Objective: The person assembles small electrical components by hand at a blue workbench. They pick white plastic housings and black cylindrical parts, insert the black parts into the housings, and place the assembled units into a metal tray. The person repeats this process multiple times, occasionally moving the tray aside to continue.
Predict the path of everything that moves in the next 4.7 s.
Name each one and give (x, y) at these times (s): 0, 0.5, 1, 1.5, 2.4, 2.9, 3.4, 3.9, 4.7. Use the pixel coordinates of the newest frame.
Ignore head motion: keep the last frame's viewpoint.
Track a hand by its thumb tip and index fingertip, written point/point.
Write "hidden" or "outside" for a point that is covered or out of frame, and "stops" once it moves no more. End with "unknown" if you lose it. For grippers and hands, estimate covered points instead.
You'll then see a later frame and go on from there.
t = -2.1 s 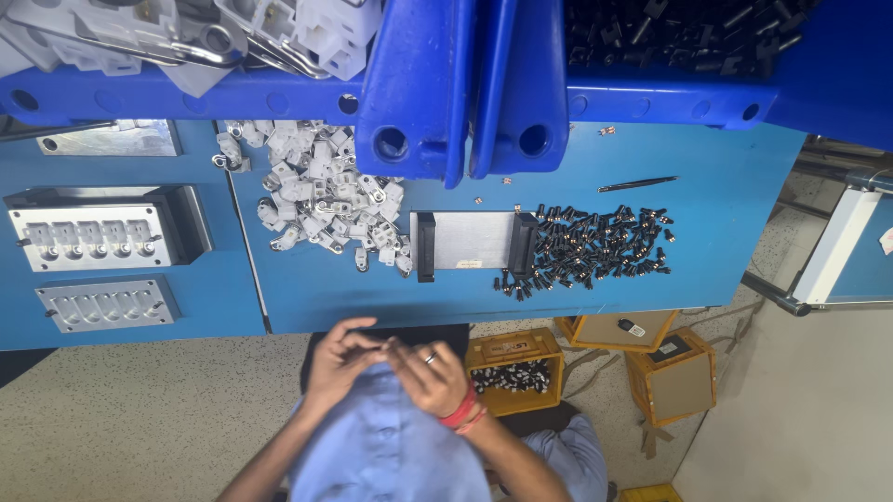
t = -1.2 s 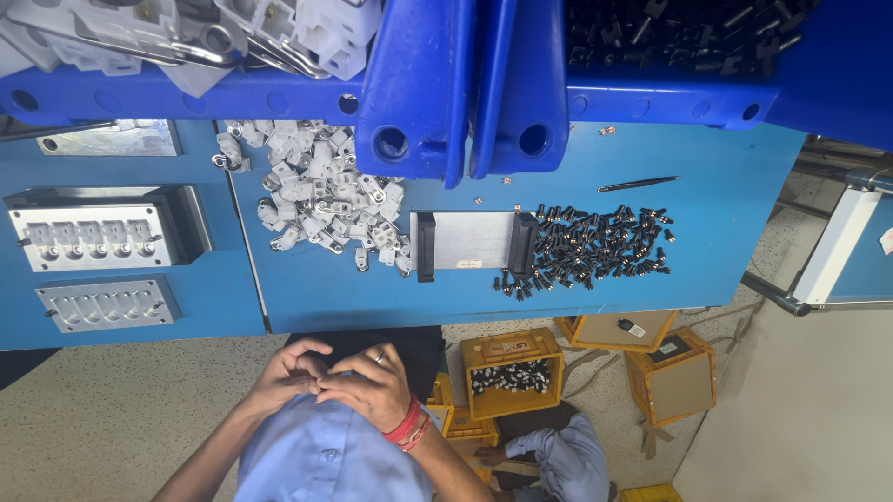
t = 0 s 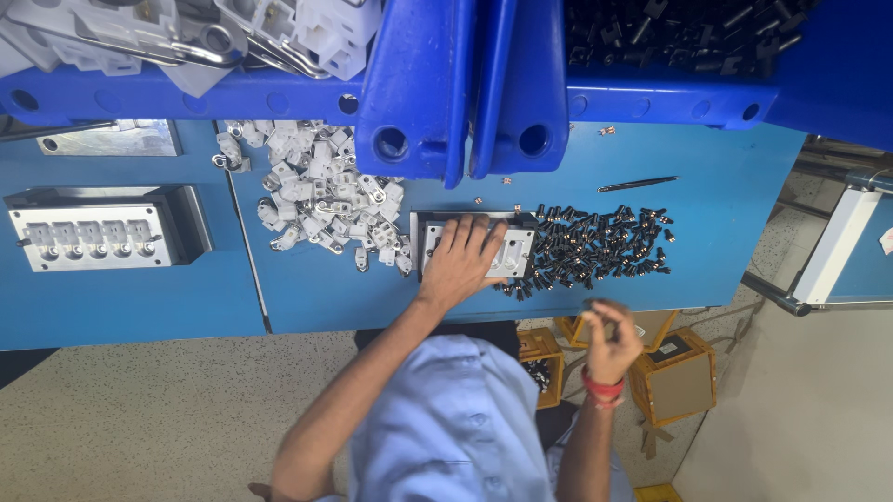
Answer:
black tweezers: (638, 184) (632, 180) (659, 231) (465, 313) (473, 344) (451, 353) (426, 363) hidden hidden
white plastic housing: (403, 262) (403, 262) (403, 262) (394, 290) (425, 324) (439, 342) (405, 337) (423, 327) (446, 254)
white plastic housing: hidden hidden hidden hidden (383, 260) (383, 260) (383, 260) (383, 260) (399, 277)
left hand: (508, 280)/(498, 218) (463, 291)/(430, 266) (408, 283)/(394, 263) (398, 299)/(388, 288) (431, 330)/(432, 310) (443, 353)/(445, 328) (409, 344)/(415, 322) (426, 337)/(430, 307) (406, 288)/(399, 271)
right hand: (584, 310)/(594, 305) (635, 189)/(637, 171) (644, 222)/(649, 216) (447, 308)/(453, 297) (451, 343)/(450, 329) (439, 351)/(457, 340) (438, 413)/(436, 403) (453, 376)/(443, 362) (506, 292)/(505, 281)

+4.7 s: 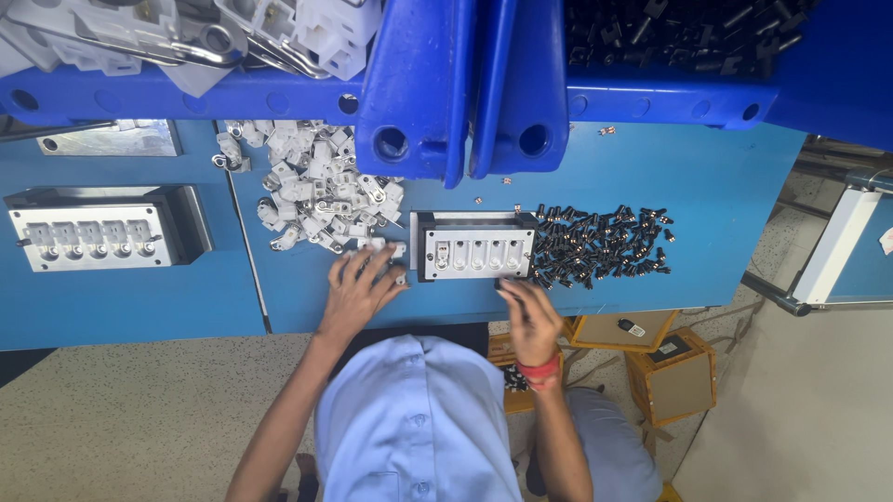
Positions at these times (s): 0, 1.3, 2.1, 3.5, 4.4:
black tweezers: hidden (446, 367) hidden (468, 321) hidden
white plastic housing: (398, 278) (417, 330) (464, 258) stops
white plastic housing: hidden (396, 259) (396, 260) (432, 323) (416, 320)
left hand: (405, 289)/(398, 272) (424, 336)/(427, 312) (406, 288)/(402, 264) (437, 328)/(440, 307) (418, 337)/(426, 305)
right hand: (505, 293)/(504, 281) (450, 394)/(447, 379) (455, 273)/(467, 249) (466, 320)/(460, 313) (444, 354)/(443, 334)

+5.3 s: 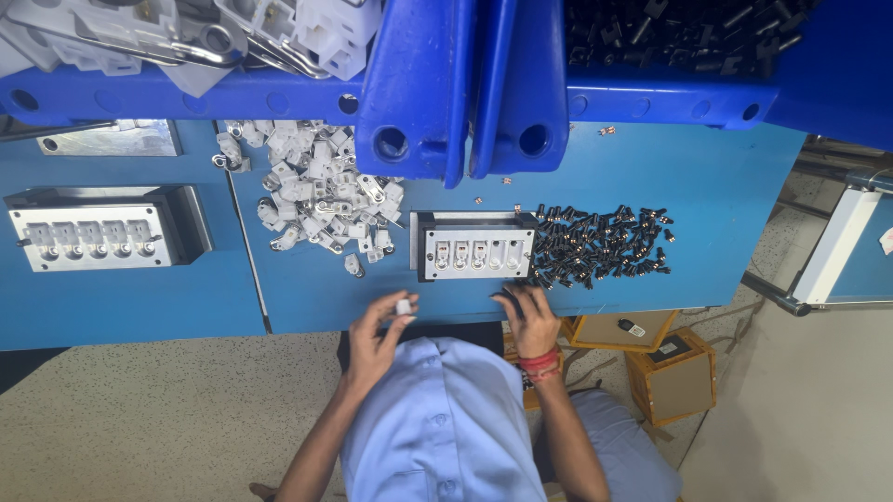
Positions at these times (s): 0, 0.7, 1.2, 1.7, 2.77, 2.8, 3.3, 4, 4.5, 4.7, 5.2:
black tweezers: (516, 305) (486, 339) (457, 370) hidden (533, 314) (529, 313) (472, 299) (475, 309) (451, 335) hidden hidden
white plastic housing: (403, 307) (425, 333) (430, 333) (494, 285) (497, 252) stops
white plastic housing: (353, 264) (353, 264) (353, 264) (353, 264) (356, 277) (356, 282) (419, 314) (418, 315) (407, 330) (409, 325) (446, 328)
left hand: (408, 315)/(405, 292) (431, 340)/(437, 315) (436, 345)/(443, 318) (393, 299)/(372, 272) (365, 285)/(351, 276) (365, 288)/(353, 279) (421, 321)/(422, 305) (422, 319)/(421, 303) (413, 336)/(415, 315) (413, 330)/(416, 308) (449, 333)/(456, 308)
right hand: (497, 298)/(508, 286) (462, 333)/(458, 320) (454, 383)/(449, 371) (483, 299)/(494, 279) (513, 291)/(521, 283) (510, 295)/(520, 287) (454, 287)/(463, 282) (462, 305)/(464, 294) (428, 329)/(427, 319) (450, 359)/(440, 349) (472, 374)/(469, 364)

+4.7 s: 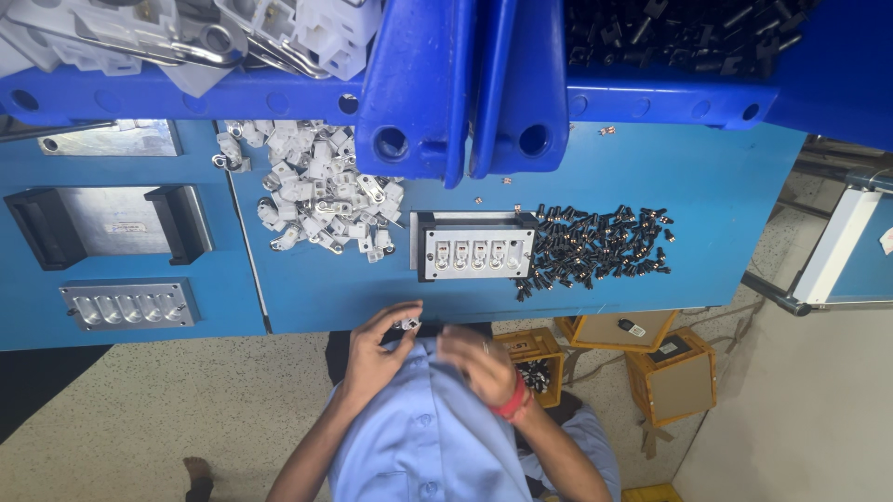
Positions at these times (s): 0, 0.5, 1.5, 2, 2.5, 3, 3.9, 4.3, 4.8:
metal five-slot tray: (479, 254) (479, 254) (468, 266) (286, 285) (91, 233) (98, 235) stops
metal five-slot tray: (128, 305) (128, 305) (128, 305) (128, 305) (128, 305) (130, 303) (482, 253) stops
black tweezers: hidden hidden hidden hidden hidden hidden hidden (518, 299) (480, 338)
white plastic housing: (444, 254) (444, 254) (431, 264) (240, 282) (42, 234) (50, 236) stops
white plastic housing: (462, 254) (462, 254) (450, 264) (264, 284) (67, 235) stops
white plastic housing: (480, 254) (480, 254) (470, 266) (287, 285) (92, 233) stops
white plastic housing: (498, 252) (498, 252) (489, 267) (309, 288) (118, 234) stops
white plastic housing: (410, 325) (448, 328) (513, 267) (333, 290) (141, 234) stops
left hand: (415, 330)/(418, 308) (450, 334)/(458, 309) (462, 286)/(459, 269) (281, 306)/(270, 281) (95, 257)/(104, 236) (190, 335)/(154, 276) (514, 286)/(514, 222) (388, 265)/(378, 244) (369, 273)/(382, 253)
right hand: (452, 360)/(442, 350) (474, 375)/(471, 364) (499, 283)/(516, 256) (359, 334)/(384, 276) (303, 314)/(311, 280) (367, 318)/(374, 292) (486, 323)/(490, 310) (503, 284)/(516, 280) (462, 327)/(469, 318)

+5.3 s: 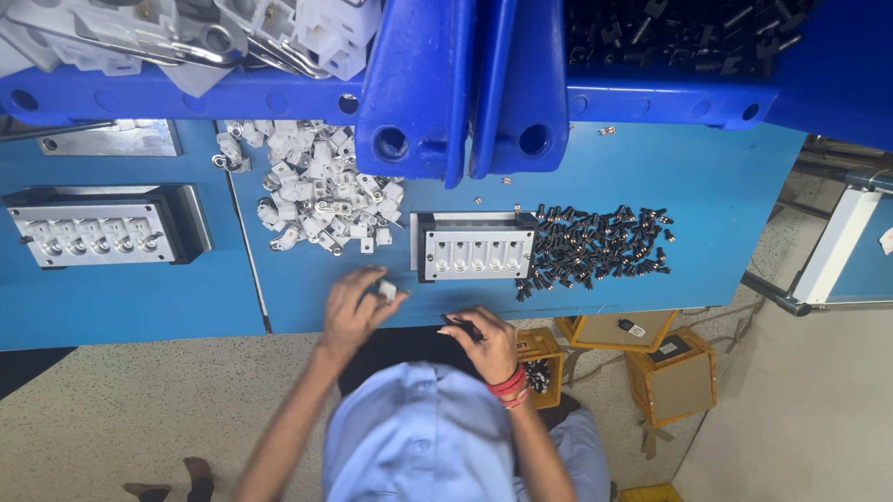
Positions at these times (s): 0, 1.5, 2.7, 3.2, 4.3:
black tweezers: (469, 329) hidden hidden (517, 282) (474, 336)
white plastic housing: (386, 290) (434, 333) (461, 293) (462, 253) (462, 253)
left hand: (399, 302)/(376, 300) (445, 331)/(440, 315) (426, 283)/(430, 255) (390, 252)/(404, 222) (452, 339)/(449, 315)
right hand: (443, 327)/(452, 314) (463, 326)/(460, 320) (450, 304)/(466, 283) (496, 278)/(500, 257) (451, 342)/(463, 325)

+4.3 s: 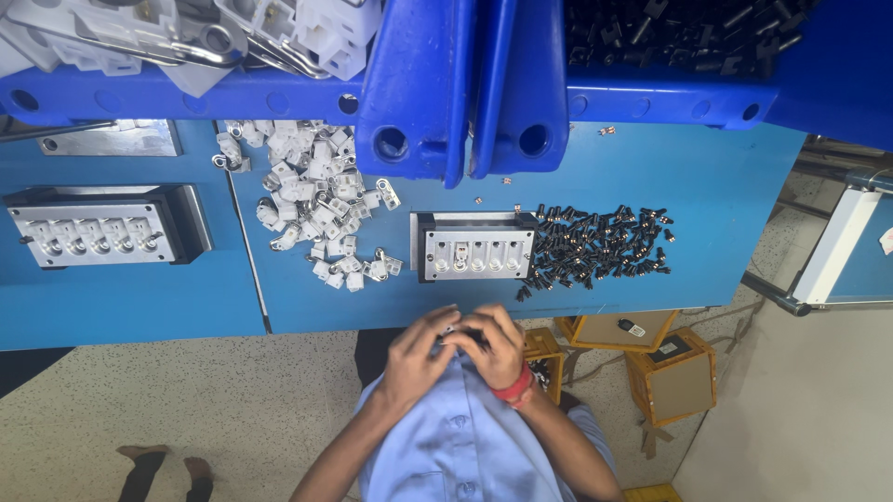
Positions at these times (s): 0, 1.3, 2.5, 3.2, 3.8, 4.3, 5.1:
black tweezers: (474, 337) hidden (487, 333) (474, 356) (524, 328) (558, 308) (500, 341)
white plastic housing: (446, 332) (448, 275) (444, 255) stops
white plastic housing: (388, 194) (388, 194) hidden (448, 329) (485, 275) (480, 254) (480, 254)
white plastic housing: (391, 265) (391, 265) (391, 265) (391, 265) (391, 265) (416, 315) (462, 336)
left hand: (453, 340)/(450, 316) (389, 261)/(400, 216) (459, 339)/(468, 314) (452, 338)/(460, 314) (409, 293)/(403, 268) (417, 317)/(408, 315) (466, 344)/(474, 322)
right hand: (451, 343)/(464, 326) (439, 287)/(452, 261) (466, 335)/(471, 324) (472, 373)/(468, 360) (472, 289)/(489, 262) (542, 299)/(547, 287) (471, 346)/(484, 332)

